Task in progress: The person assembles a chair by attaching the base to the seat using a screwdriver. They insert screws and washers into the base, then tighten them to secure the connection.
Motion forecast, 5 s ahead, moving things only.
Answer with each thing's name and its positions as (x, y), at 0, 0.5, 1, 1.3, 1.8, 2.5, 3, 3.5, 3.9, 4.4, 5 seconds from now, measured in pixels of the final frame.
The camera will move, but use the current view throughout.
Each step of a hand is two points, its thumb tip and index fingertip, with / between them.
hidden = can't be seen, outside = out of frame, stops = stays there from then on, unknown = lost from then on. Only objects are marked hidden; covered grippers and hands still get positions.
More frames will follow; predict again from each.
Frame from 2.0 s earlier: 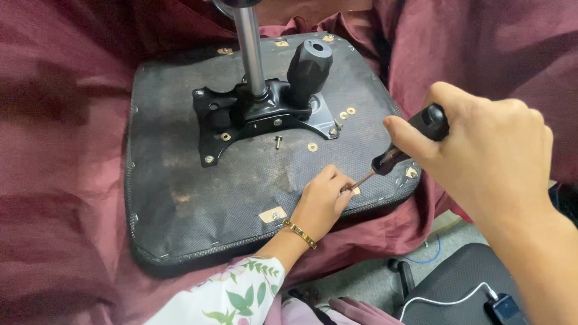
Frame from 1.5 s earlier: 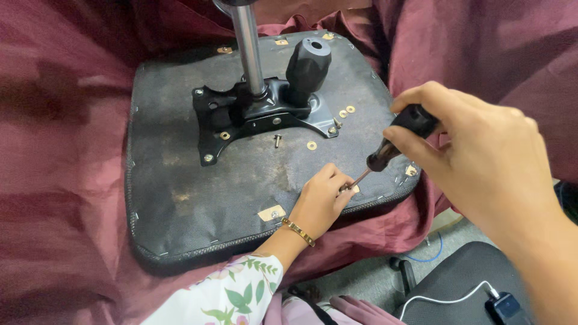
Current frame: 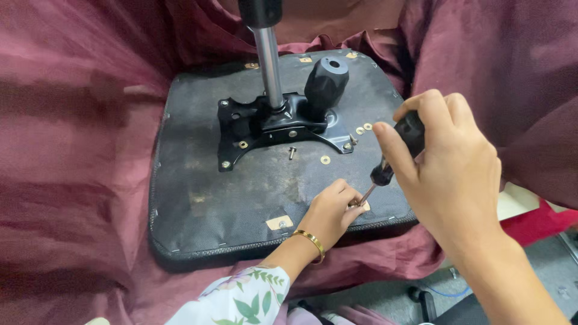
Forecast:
black-handled screwdriver: (389, 162) (402, 155) (402, 172) (404, 173) (412, 159) (401, 161) (423, 170) (429, 168) (408, 171) (407, 169) (398, 161)
right hand: (380, 128)/(402, 113) (398, 137)/(412, 106) (401, 170)/(394, 127) (382, 147)/(415, 133) (405, 145)/(417, 107) (394, 150)/(414, 116) (421, 166)/(425, 134) (422, 154)/(452, 125) (398, 157)/(433, 138) (418, 172)/(422, 130) (385, 148)/(415, 119)

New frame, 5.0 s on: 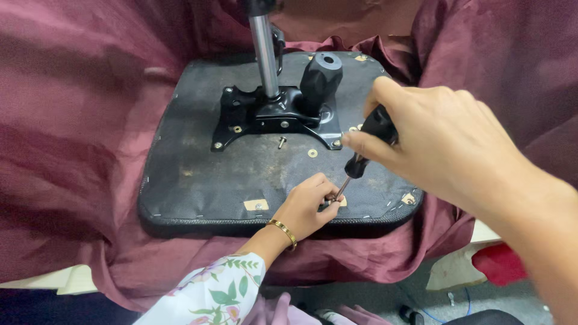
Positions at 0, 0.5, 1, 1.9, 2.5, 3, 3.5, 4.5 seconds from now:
black-handled screwdriver: (363, 155) (393, 159) (409, 172) (444, 199) (451, 213) (472, 208) (476, 204) (514, 216)
small metal screw: (282, 143) (282, 143) (282, 143) hidden hidden (408, 198) stops
left hand: (338, 205)/(339, 200) (337, 206)/(337, 196) (334, 204)/(335, 199) (328, 152)/(325, 149) (350, 173)/(347, 167) (404, 197)/(407, 190) (410, 198)/(416, 194) (410, 207)/(409, 198)
right hand: (349, 140)/(385, 117) (397, 120)/(435, 121) (448, 166)/(447, 174) (496, 228)/(480, 228) (504, 242)/(482, 238) (534, 243)/(510, 240) (538, 239)/(516, 237) (550, 202)/(562, 209)

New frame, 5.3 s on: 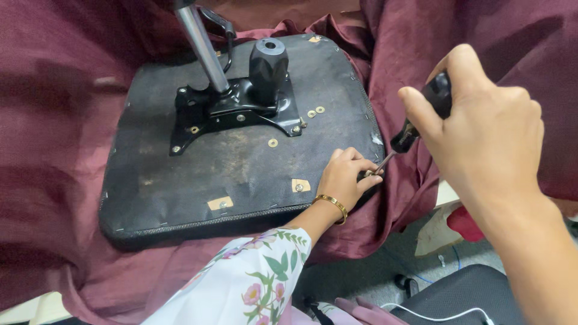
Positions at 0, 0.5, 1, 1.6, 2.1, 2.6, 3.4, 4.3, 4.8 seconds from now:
black-handled screwdriver: (412, 130) (407, 127) (397, 119) (402, 113) (402, 114) (394, 118) (391, 116) (386, 116) (401, 115)
right hand: (402, 89)/(446, 82) (418, 102)/(421, 63) (395, 88)/(405, 53) (394, 67)/(419, 56) (395, 79)/(420, 56) (390, 101)/(402, 71) (384, 93)/(381, 63) (385, 95)/(395, 62) (397, 88)/(424, 50)

